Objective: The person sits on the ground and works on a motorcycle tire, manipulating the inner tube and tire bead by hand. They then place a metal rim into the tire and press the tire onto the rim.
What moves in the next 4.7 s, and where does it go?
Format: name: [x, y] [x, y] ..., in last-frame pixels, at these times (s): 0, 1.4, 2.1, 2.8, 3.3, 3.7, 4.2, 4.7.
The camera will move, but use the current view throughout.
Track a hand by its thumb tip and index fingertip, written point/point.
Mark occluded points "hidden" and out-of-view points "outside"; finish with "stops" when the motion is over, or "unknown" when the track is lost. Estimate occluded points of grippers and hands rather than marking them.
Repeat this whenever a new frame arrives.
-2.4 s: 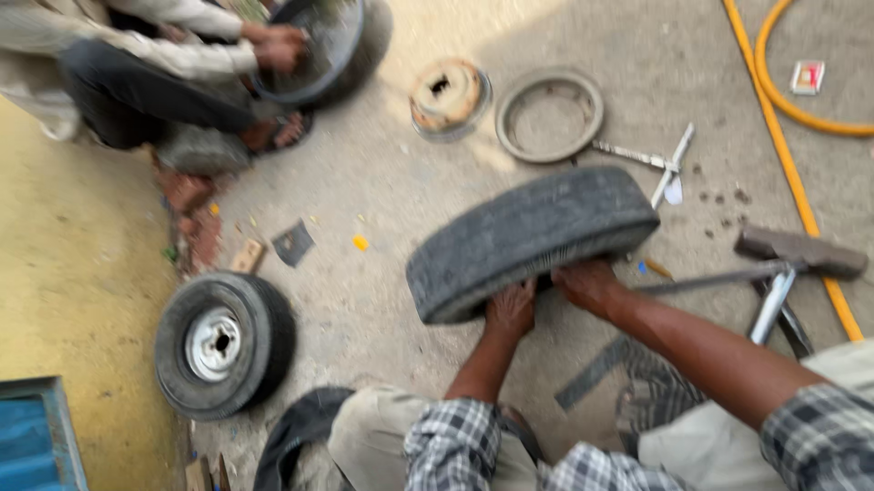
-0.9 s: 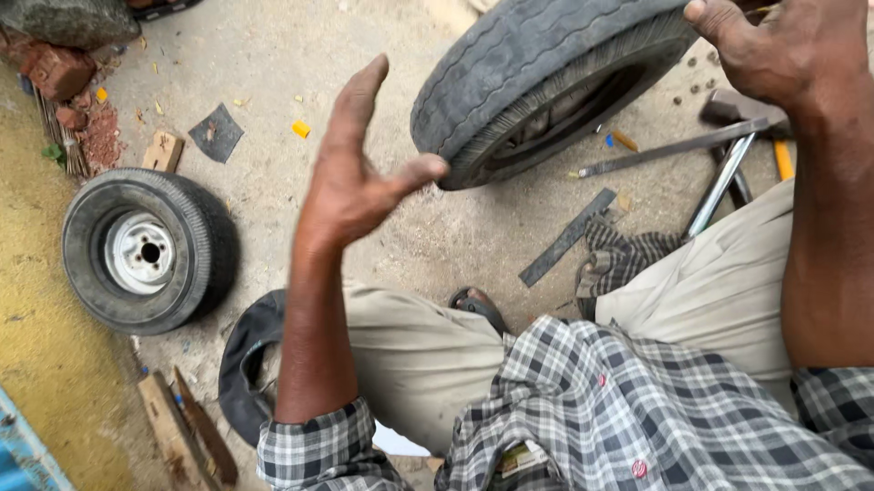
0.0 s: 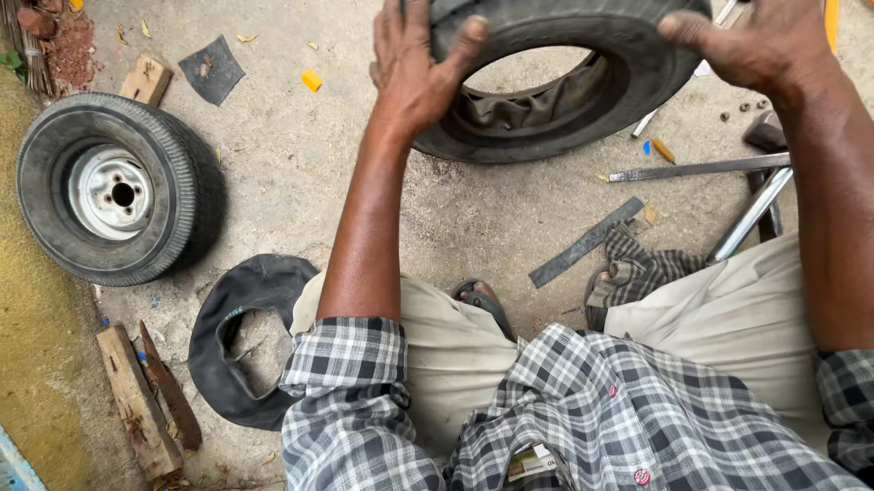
rimless black tire with inner tube: [553, 65] outside [489, 91] [430, 123] [493, 83] [467, 121] [486, 121] [486, 121]
small orange-handled screwdriver: [661, 149] [661, 149] [661, 149] [661, 149] [661, 149] [661, 149] [661, 149] [687, 131]
left hand: [481, 54]/outside [271, 14]/[331, 18] [405, 27]/[360, 56] [381, 93]/[331, 28] [440, 43]/[402, 12] unknown
right hand: [657, 59]/outside [642, 70]/outside [530, 146]/[562, 2] [555, 127]/[560, 31] [547, 103]/outside [527, 158]/[535, 166] [483, 222]/[486, 230] [686, 100]/[696, 89]

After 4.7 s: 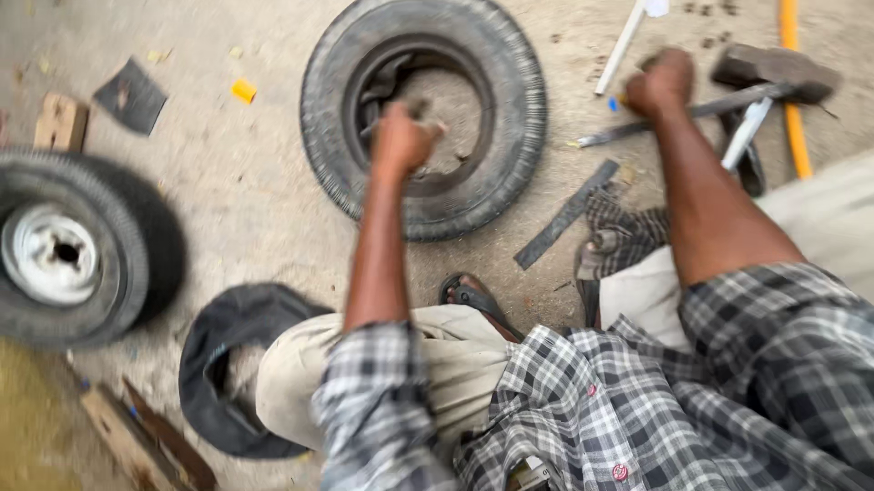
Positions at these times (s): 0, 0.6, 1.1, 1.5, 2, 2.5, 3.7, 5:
small orange-handled screwdriver: [625, 119] [652, 91] [453, 132] [452, 143] hidden hidden hidden hidden
left hand: [439, 135]/[425, 109] [466, 163]/[465, 161] [487, 182]/[438, 148] [484, 180]/[449, 152] [465, 171]/[457, 164] [461, 169]/[454, 171] [449, 178]/[448, 173] [458, 188]/[456, 195]
right hand: [626, 88]/[634, 75] [656, 97]/[656, 84] [465, 132]/[457, 106] [462, 143]/[460, 121] [441, 160]/[439, 143] [451, 158]/[460, 155] [445, 158]/[435, 143] [443, 174]/[433, 165]

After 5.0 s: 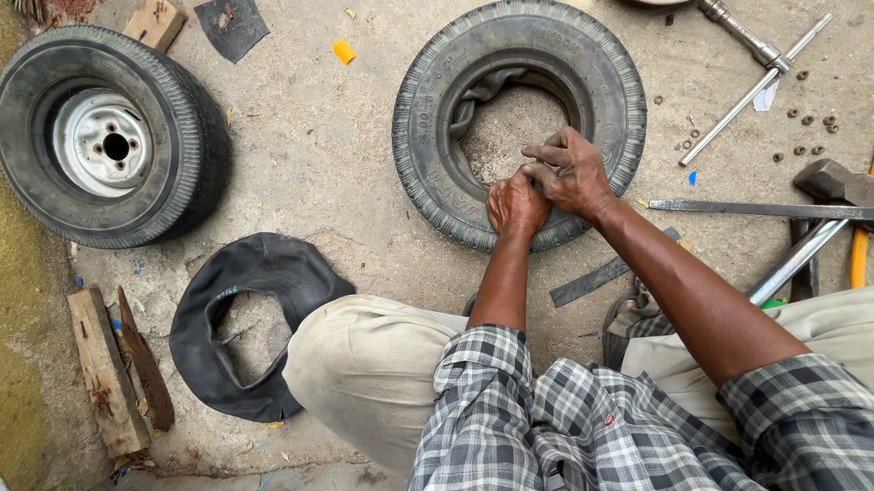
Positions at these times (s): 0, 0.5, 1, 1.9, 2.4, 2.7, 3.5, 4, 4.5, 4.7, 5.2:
rimless black tire with inner tube: [519, 125] [519, 125] [519, 125] [519, 125] [519, 125] [519, 125] [519, 125] [535, 129] stops
small orange-handled screwdriver: hidden hidden hidden hidden hidden [556, 148] [677, 159] [737, 164] stops
left hand: [540, 183]/[534, 189] [541, 182]/[535, 183] [541, 185]/[536, 186] [539, 181]/[532, 188] [546, 188]/[533, 179] [541, 178]/[538, 175] [539, 183]/[534, 184] [431, 161]/[396, 171] [424, 157]/[389, 177] stops
right hand: [535, 163]/[527, 152] [537, 161]/[523, 150] [535, 161]/[523, 148] [534, 163]/[521, 151] [536, 159]/[523, 148] [562, 128]/[557, 120] [751, 136]/[771, 135] [627, 112]/[635, 117] [637, 110]/[635, 117] [635, 112]/[631, 118] [633, 114]/[628, 119]

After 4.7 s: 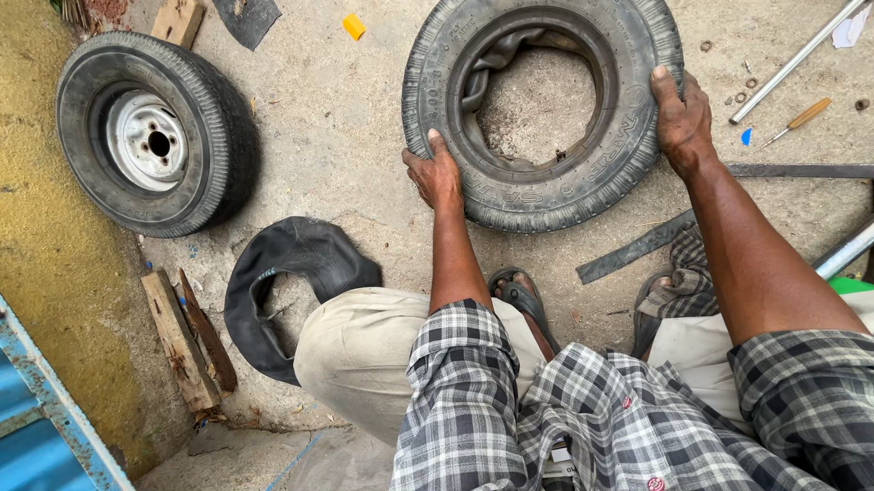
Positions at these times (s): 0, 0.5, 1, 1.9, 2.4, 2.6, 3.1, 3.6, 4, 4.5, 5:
rimless black tire with inner tube: [542, 100] [538, 101] [560, 85] [581, 59] [631, 71] [585, 76] [583, 82] [581, 53] [571, 53] [580, 76] [599, 112]
left hand: [432, 130]/[400, 152] [432, 134]/[401, 154] [429, 137]/[413, 151] [468, 111]/outside [441, 147]/[391, 4] [471, 143]/outside [496, 104]/outside [484, 94]/outside [479, 93]/outside [501, 104]/[439, 7] [539, 171]/[541, 160]
right hand: [660, 67]/[663, 72] [659, 69]/[660, 73] [704, 8]/[699, 17] [687, 96]/outside [719, 97]/outside [648, 105]/[696, 21] [549, 161]/[525, 124] [525, 151]/[500, 109] [525, 163]/[490, 121] [547, 139]/[536, 120] [573, 125]/[570, 112]

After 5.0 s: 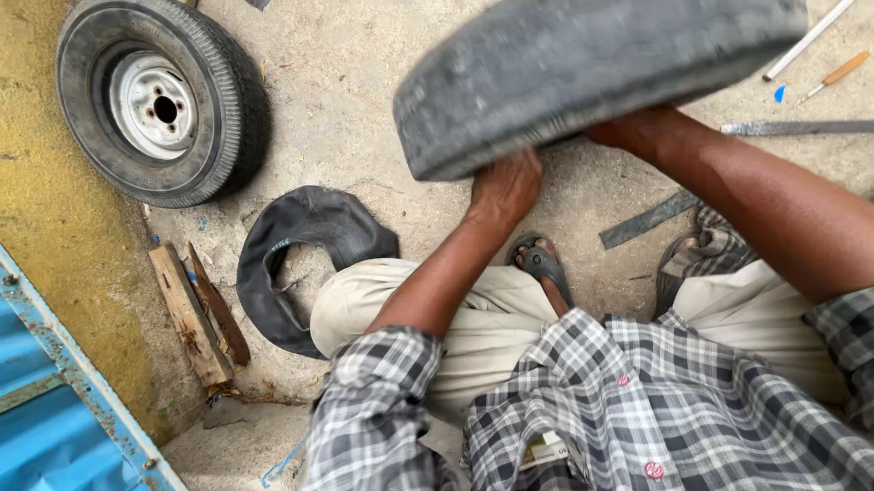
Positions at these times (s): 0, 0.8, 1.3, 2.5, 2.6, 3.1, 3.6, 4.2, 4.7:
rimless black tire with inner tube: [594, 79] [577, 84] [591, 68] [539, 61] [543, 77] [552, 76] [568, 55] [630, 29] [628, 20]
left hand: [531, 145]/[534, 133] [524, 138]/[520, 124] [528, 134]/[523, 116] [538, 133]/[528, 104] [537, 131]/[524, 92] [538, 131]/[531, 85] [556, 127]/[557, 95] [574, 116]/[565, 108] [560, 113]/[552, 103]
right hand: [567, 93]/[564, 80] [577, 91]/[585, 81] [605, 109]/[612, 96] [560, 130]/[551, 100] [559, 123]/[548, 93] [565, 134]/[559, 103] [593, 136]/[588, 115] [555, 143]/[557, 70] [635, 84]/[624, 38]

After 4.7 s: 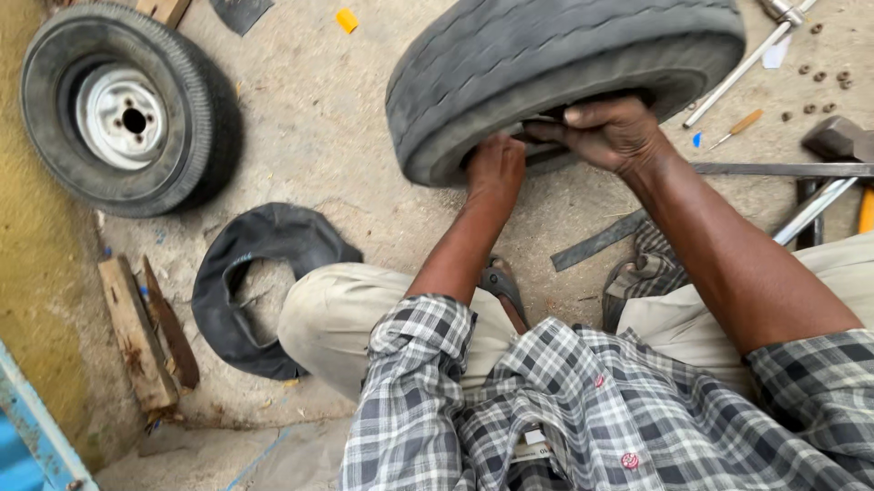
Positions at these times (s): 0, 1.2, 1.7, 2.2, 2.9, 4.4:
rimless black tire with inner tube: [563, 79] [539, 116] [538, 114] [540, 123] [550, 118] [558, 120]
left hand: [515, 156]/[508, 149] [509, 142]/[501, 135] [509, 140]/[502, 131] [509, 132]/[503, 118] [509, 129]/[504, 112] [514, 166]/[513, 152]
right hand: [570, 117]/[559, 84] [540, 122]/[539, 106] [534, 116]/[533, 103] [535, 130]/[534, 119] [551, 139]/[551, 131] [554, 124]/[558, 122]

